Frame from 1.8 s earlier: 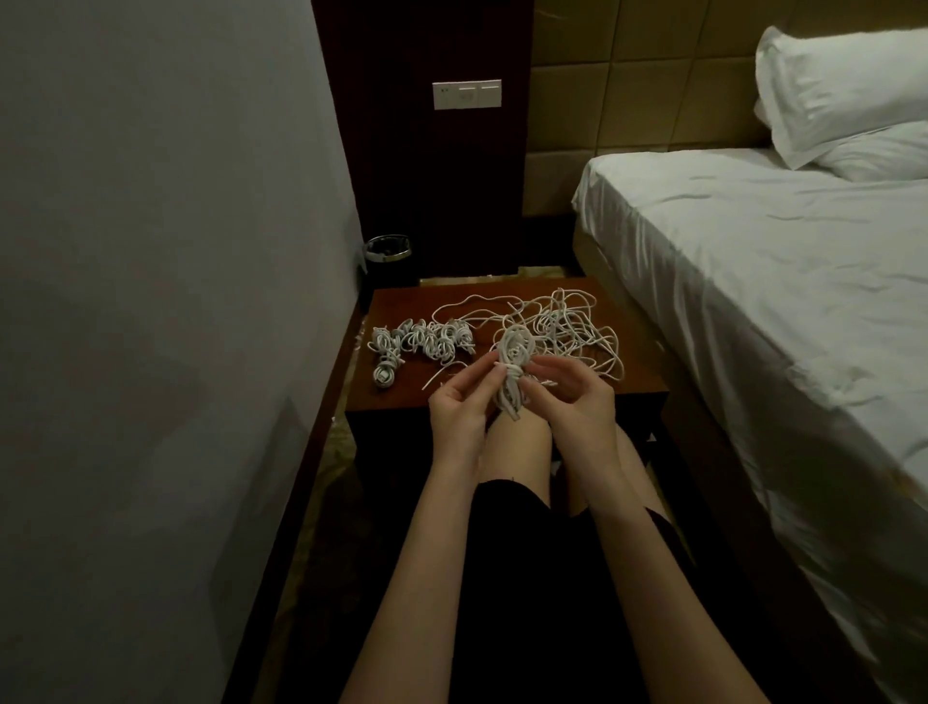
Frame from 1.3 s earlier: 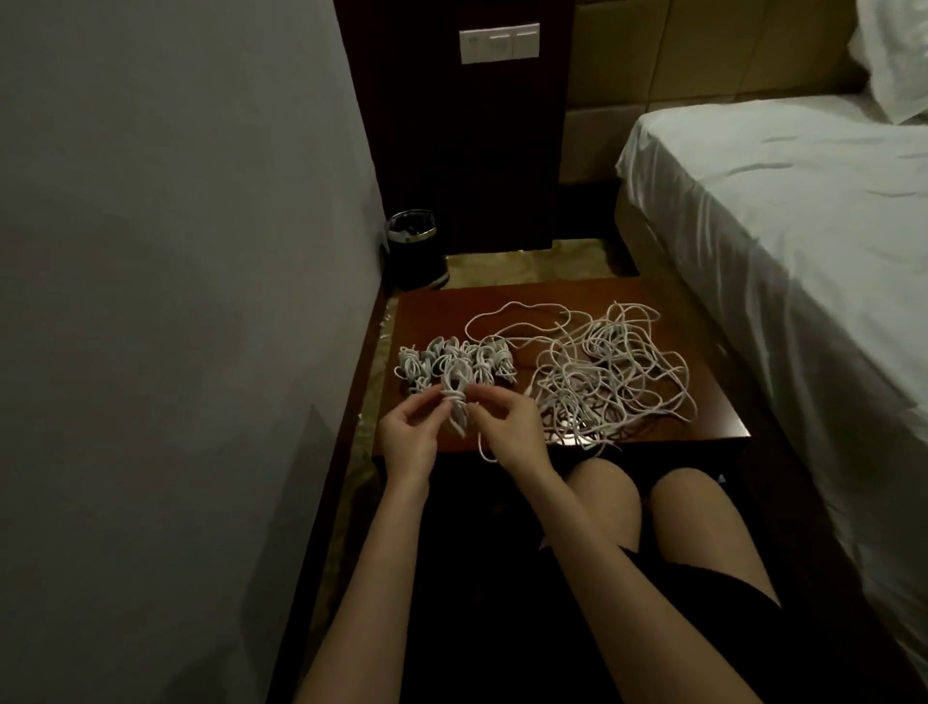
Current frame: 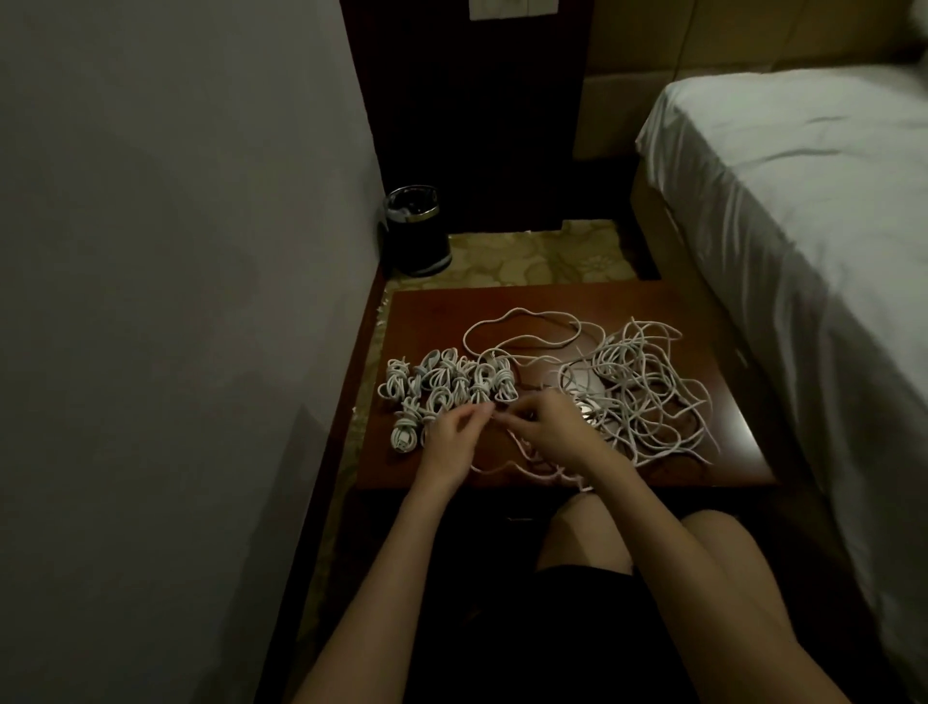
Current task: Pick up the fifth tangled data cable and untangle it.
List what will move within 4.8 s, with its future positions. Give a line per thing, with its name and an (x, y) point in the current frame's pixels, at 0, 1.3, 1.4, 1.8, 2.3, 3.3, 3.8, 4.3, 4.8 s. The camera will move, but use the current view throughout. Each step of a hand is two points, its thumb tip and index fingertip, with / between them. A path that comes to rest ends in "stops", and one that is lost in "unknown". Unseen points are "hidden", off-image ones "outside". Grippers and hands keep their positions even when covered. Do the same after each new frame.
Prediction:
white data cable: (510, 433) (625, 229) (637, 265) (593, 250) (606, 230) (654, 200) (619, 249) (651, 199) (709, 209)
left hand: (491, 405)/(497, 407) (558, 323)/(578, 350) (533, 300)/(559, 324) (573, 182)/(605, 201) (568, 316)/(590, 325) (586, 350)/(604, 366) (595, 276)/(604, 283) (585, 331)/(598, 318) (560, 286)/(578, 304)
right hand: (494, 412)/(503, 433) (695, 115)/(656, 152) (681, 173)/(640, 205) (578, 270)/(567, 296) (662, 164)/(637, 172) (688, 163)/(672, 171) (602, 260)/(601, 293) (643, 196)/(636, 217) (721, 185)/(692, 210)

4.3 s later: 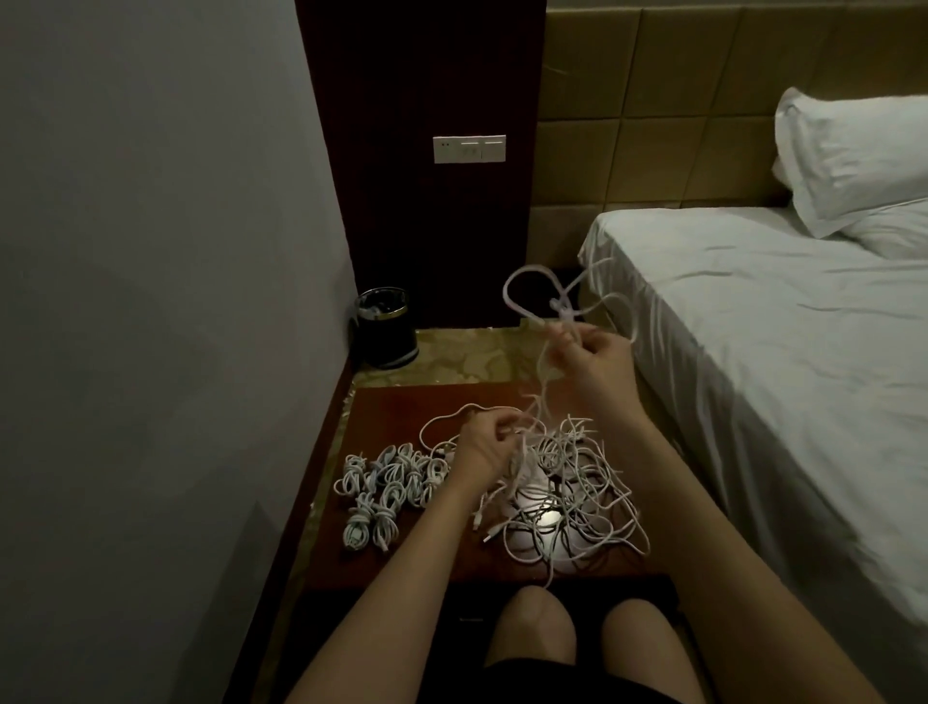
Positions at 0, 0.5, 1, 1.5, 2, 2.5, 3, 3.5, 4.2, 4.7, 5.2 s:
white data cable: (558, 327) (599, 337) (546, 415) (570, 605) (571, 702) outside outside outside outside outside outside
left hand: (519, 430)/(529, 418) (492, 393)/(507, 409) (452, 366)/(461, 398) (496, 443)/(517, 481) (517, 559)/(539, 623) (542, 630)/(590, 698) (535, 659)/(520, 701) (477, 618)/(507, 699) (504, 670)/outside outside outside
right hand: (547, 328)/(542, 344) (604, 320)/(585, 339) (571, 407)/(568, 435) (537, 530)/(561, 580) (549, 635)/(560, 662) (584, 670)/(595, 703) outside/(541, 686) outside outside outside outside

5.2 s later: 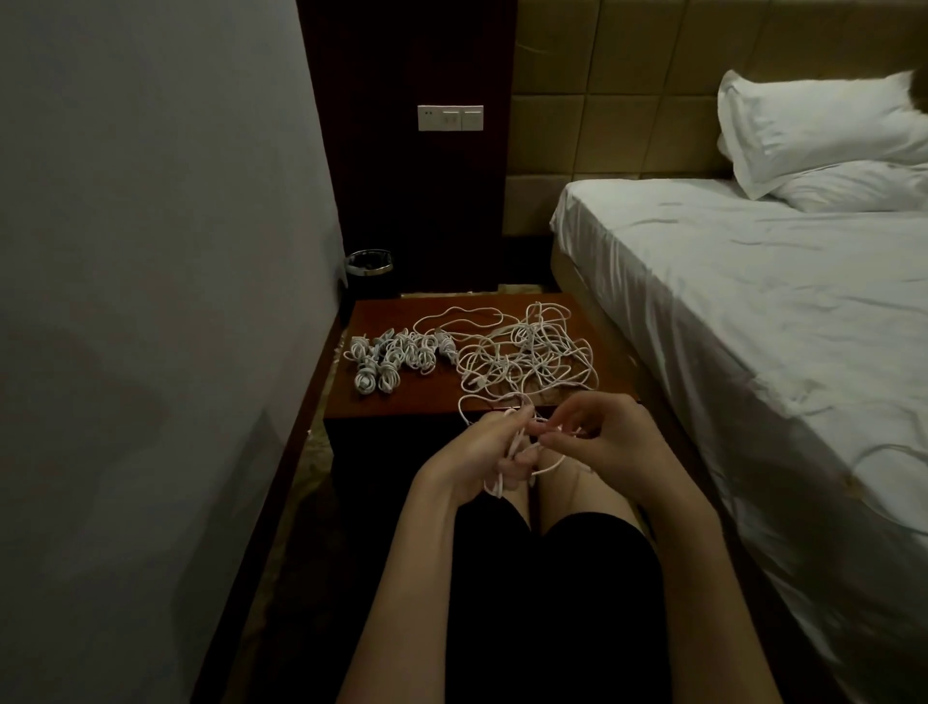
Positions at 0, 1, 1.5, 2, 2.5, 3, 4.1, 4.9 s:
white data cable: (515, 450) (482, 436) (475, 442) (491, 453) (506, 453) (499, 453) (477, 464) (499, 469)
left hand: (534, 406)/(547, 438) (466, 376)/(487, 408) (451, 376)/(468, 403) (494, 388)/(501, 426) (518, 409)/(542, 440) (508, 402)/(496, 439) (452, 388)/(467, 420) (511, 413)/(508, 444)
right hand: (535, 436)/(543, 433) (489, 442)/(480, 438) (482, 466)/(510, 486) (506, 469)/(510, 470) (542, 449)/(537, 445) (536, 418)/(539, 427) (482, 485)/(513, 507) (537, 446)/(537, 446)

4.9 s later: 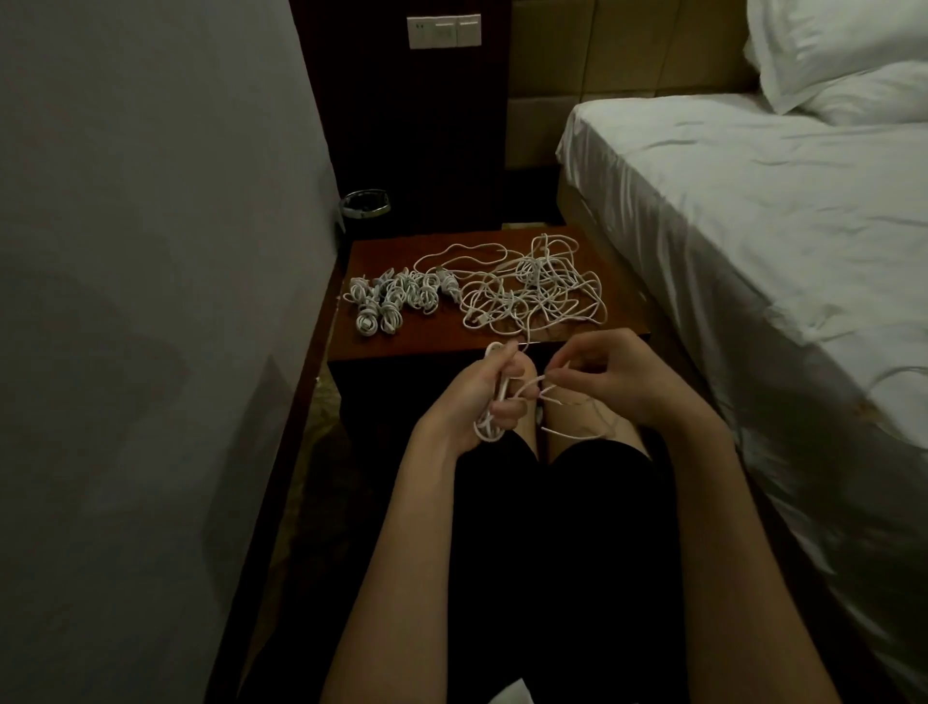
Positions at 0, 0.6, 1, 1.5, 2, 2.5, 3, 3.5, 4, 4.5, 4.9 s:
white data cable: (505, 399) (499, 384) (508, 394) (491, 376) (466, 376) (502, 385) (508, 400) (511, 397) (495, 384) (467, 371) (480, 359)
left hand: (516, 343)/(514, 374) (509, 330)/(503, 364) (517, 314)/(550, 359) (493, 326)/(510, 350) (439, 325)/(453, 346) (505, 326)/(510, 360) (526, 349)/(526, 371) (529, 342)/(516, 377) (501, 322)/(507, 354) (444, 316)/(464, 338) (461, 302)/(486, 336)
right hand: (544, 375)/(543, 375) (549, 349)/(542, 353) (507, 349)/(493, 357) (499, 358)/(493, 361) (510, 377)/(503, 379) (517, 402)/(534, 404) (532, 369)/(525, 387) (544, 354)/(553, 366) (494, 364)/(479, 362) (489, 388)/(473, 382) (477, 377)/(494, 369)

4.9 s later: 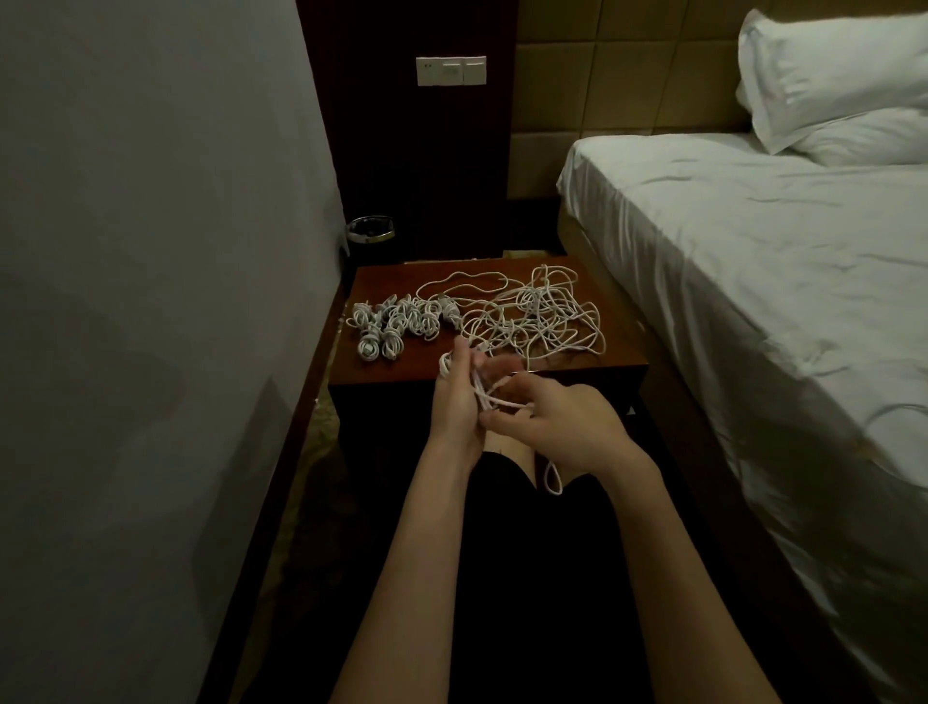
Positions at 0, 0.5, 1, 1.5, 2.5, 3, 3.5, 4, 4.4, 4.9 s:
white data cable: (480, 390) (499, 389) (503, 381) (486, 395) (493, 381) (508, 385) (514, 404) (529, 361) (533, 384) (529, 370)
left hand: (462, 333)/(486, 368) (496, 341)/(535, 375) (492, 332)/(548, 363) (466, 342)/(485, 364) (471, 323)/(526, 340) (514, 334)/(556, 358) (502, 358)/(489, 399) (498, 308)/(500, 362) (516, 326)/(513, 376) (499, 323)/(505, 371)
right hand: (477, 408)/(493, 400) (502, 396)/(508, 423) (503, 379)/(512, 424) (539, 386)/(527, 408) (534, 352)/(525, 375) (498, 376)/(482, 394) (490, 390)/(495, 424) (526, 371)/(506, 391) (527, 341)/(525, 381) (526, 384)/(524, 416)

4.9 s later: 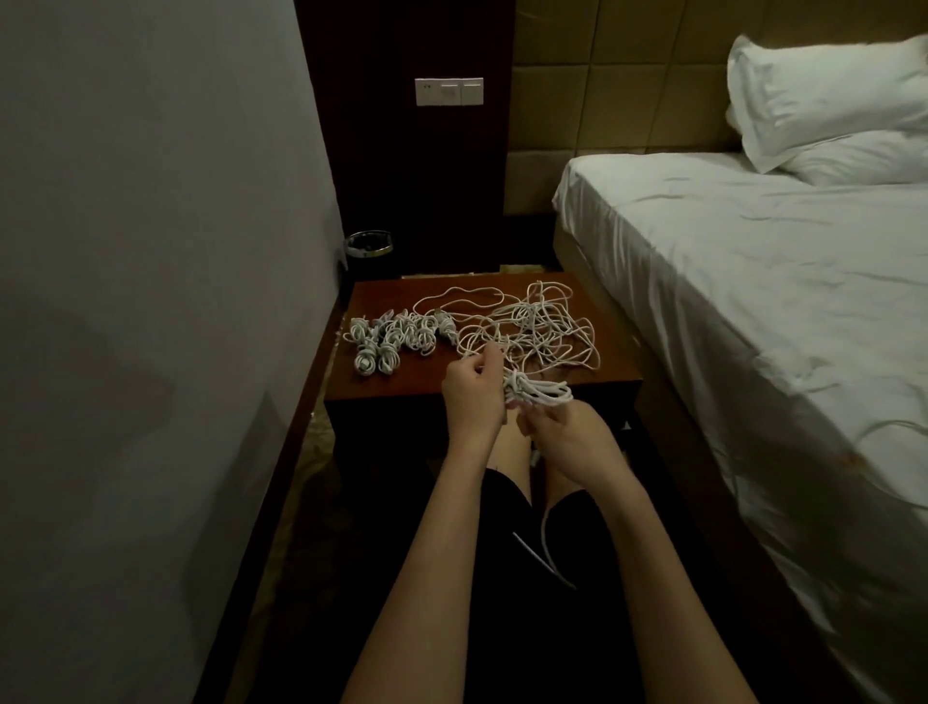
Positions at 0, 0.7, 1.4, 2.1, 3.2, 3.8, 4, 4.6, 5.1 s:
white data cable: (522, 386) (551, 417) (514, 387) (534, 390) (492, 368) (504, 363) stops
left hand: (492, 340)/(499, 388) (539, 357)/(531, 408) (486, 338)/(493, 390) (511, 345)/(515, 393) (470, 338)/(482, 375) (491, 326)/(507, 357) (506, 332)/(513, 360) (506, 363)/(506, 341) (513, 361)/(520, 352)
right hand: (519, 401)/(517, 432) (538, 360)/(541, 403) (510, 408)/(513, 432) (534, 389)/(529, 420) (502, 392)/(504, 432) (502, 361)/(493, 407) (512, 360)/(498, 402) (517, 375)/(511, 378) (514, 368)/(508, 363)

